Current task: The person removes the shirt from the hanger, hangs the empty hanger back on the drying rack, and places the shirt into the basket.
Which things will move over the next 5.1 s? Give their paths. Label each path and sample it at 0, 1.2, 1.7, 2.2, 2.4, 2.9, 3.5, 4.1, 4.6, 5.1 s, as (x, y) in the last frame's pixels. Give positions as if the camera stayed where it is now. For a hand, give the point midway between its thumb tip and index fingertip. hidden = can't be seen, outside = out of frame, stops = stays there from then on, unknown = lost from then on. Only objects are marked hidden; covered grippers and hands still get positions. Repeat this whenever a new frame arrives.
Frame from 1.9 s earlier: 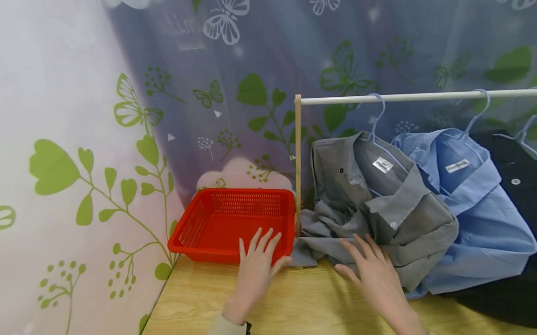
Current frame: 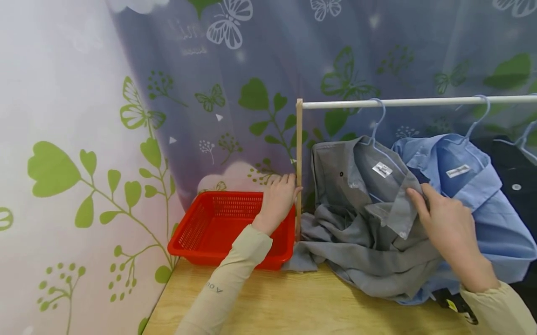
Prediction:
gray collared shirt: (373, 219) (381, 210) (381, 219) (382, 232) (384, 237) (385, 245) (386, 250) (387, 261) (382, 263) (381, 264)
light blue wire hanger: (378, 163) (390, 155) (393, 168) (393, 187) (391, 198) (391, 211) (391, 221) (384, 238) (379, 241) (380, 242)
left hand: (296, 183) (296, 184) (296, 183) (296, 183) (297, 183) (296, 183) (296, 184) (296, 184) (296, 184) (300, 208)
right hand: (409, 197) (428, 181) (437, 196) (440, 214) (438, 221) (440, 233) (441, 245) (438, 256) (432, 258) (432, 260)

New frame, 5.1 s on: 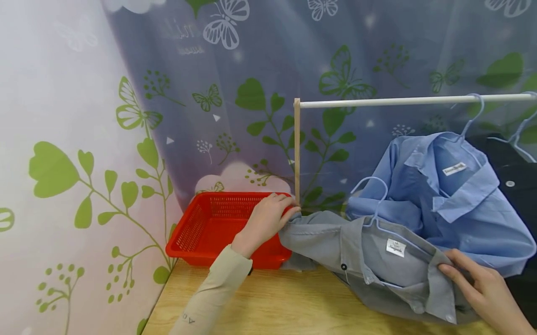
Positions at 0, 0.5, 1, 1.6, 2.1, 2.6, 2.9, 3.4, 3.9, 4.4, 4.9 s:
gray collared shirt: (379, 262) (376, 262) (376, 261) (372, 263) (354, 265) (348, 261) (348, 261) (349, 257) stops
light blue wire hanger: (378, 240) (375, 237) (373, 236) (364, 237) (339, 238) (333, 232) (333, 231) (334, 227) stops
left hand: (298, 207) (292, 233) (290, 237) (281, 244) (261, 246) (257, 245) (258, 243) (258, 238) (254, 239) (257, 236) (265, 233)
right hand: (429, 258) (428, 254) (427, 251) (421, 245) (399, 242) (394, 234) (389, 232) (393, 227) stops

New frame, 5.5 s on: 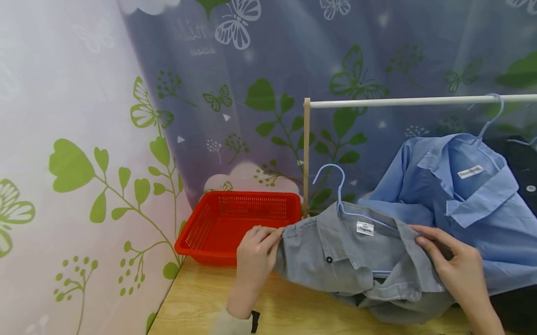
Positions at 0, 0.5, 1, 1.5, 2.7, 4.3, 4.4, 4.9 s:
gray collared shirt: (364, 261) (364, 264) (360, 266) (355, 263) (359, 266) (353, 263) (348, 263) (346, 262)
light blue wire hanger: (344, 227) (341, 233) (334, 236) (329, 233) (332, 237) (326, 233) stops
left hand: (283, 229) (295, 229) (299, 231) (292, 228) (296, 231) (288, 228) stops
right hand: (407, 230) (402, 232) (397, 234) (393, 225) (419, 226) unknown

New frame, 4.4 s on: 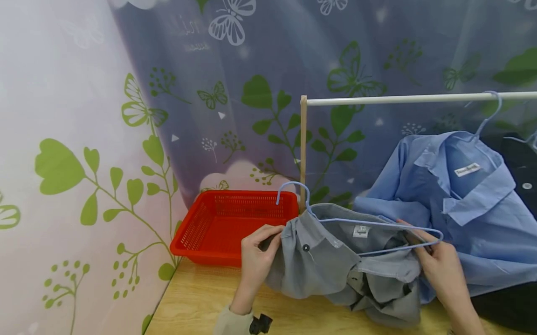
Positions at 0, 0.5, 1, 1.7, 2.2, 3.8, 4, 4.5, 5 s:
gray collared shirt: (346, 262) (343, 261) (340, 262) (343, 270) stops
light blue wire hanger: (324, 233) (322, 230) (322, 231) (335, 240) (347, 238) (442, 183) (432, 167) (401, 154) (382, 164)
left hand: (285, 228) (283, 225) (283, 225) (292, 230) (295, 231) (283, 227) stops
right hand: (396, 224) (396, 228) (402, 234) (363, 229) (376, 232) (491, 186) (477, 172) (427, 152) (404, 163)

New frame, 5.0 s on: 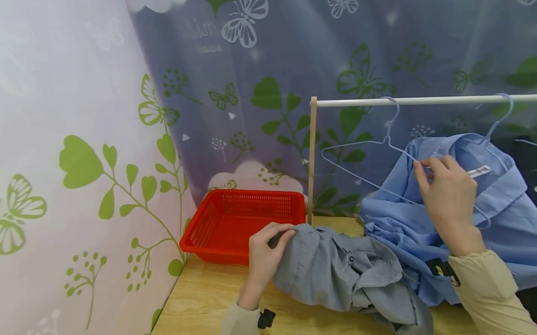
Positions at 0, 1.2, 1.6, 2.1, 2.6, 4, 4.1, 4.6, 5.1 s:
gray collared shirt: (349, 273) (353, 279) (352, 283) (347, 285) (345, 285) (343, 291) (342, 292) (340, 296) (346, 287)
left hand: (294, 227) (311, 232) (343, 260) (335, 280) (333, 283) (330, 281) (329, 283) (329, 287) (336, 272)
right hand: (413, 165) (376, 215) (357, 252) (353, 266) (358, 289) (339, 283) (339, 284) (337, 285) (352, 272)

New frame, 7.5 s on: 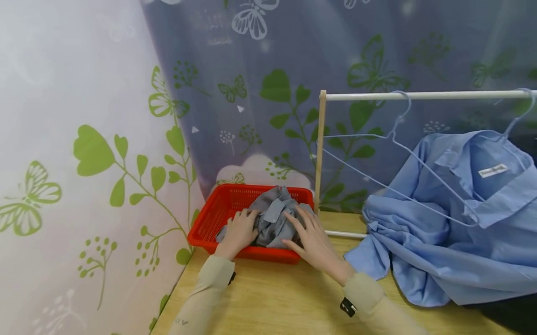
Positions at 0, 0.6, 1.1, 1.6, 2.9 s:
left hand: (260, 217) (267, 228) (270, 221) (297, 234) (313, 187)
right hand: (283, 225) (283, 239) (292, 236) (323, 241) (530, 201)

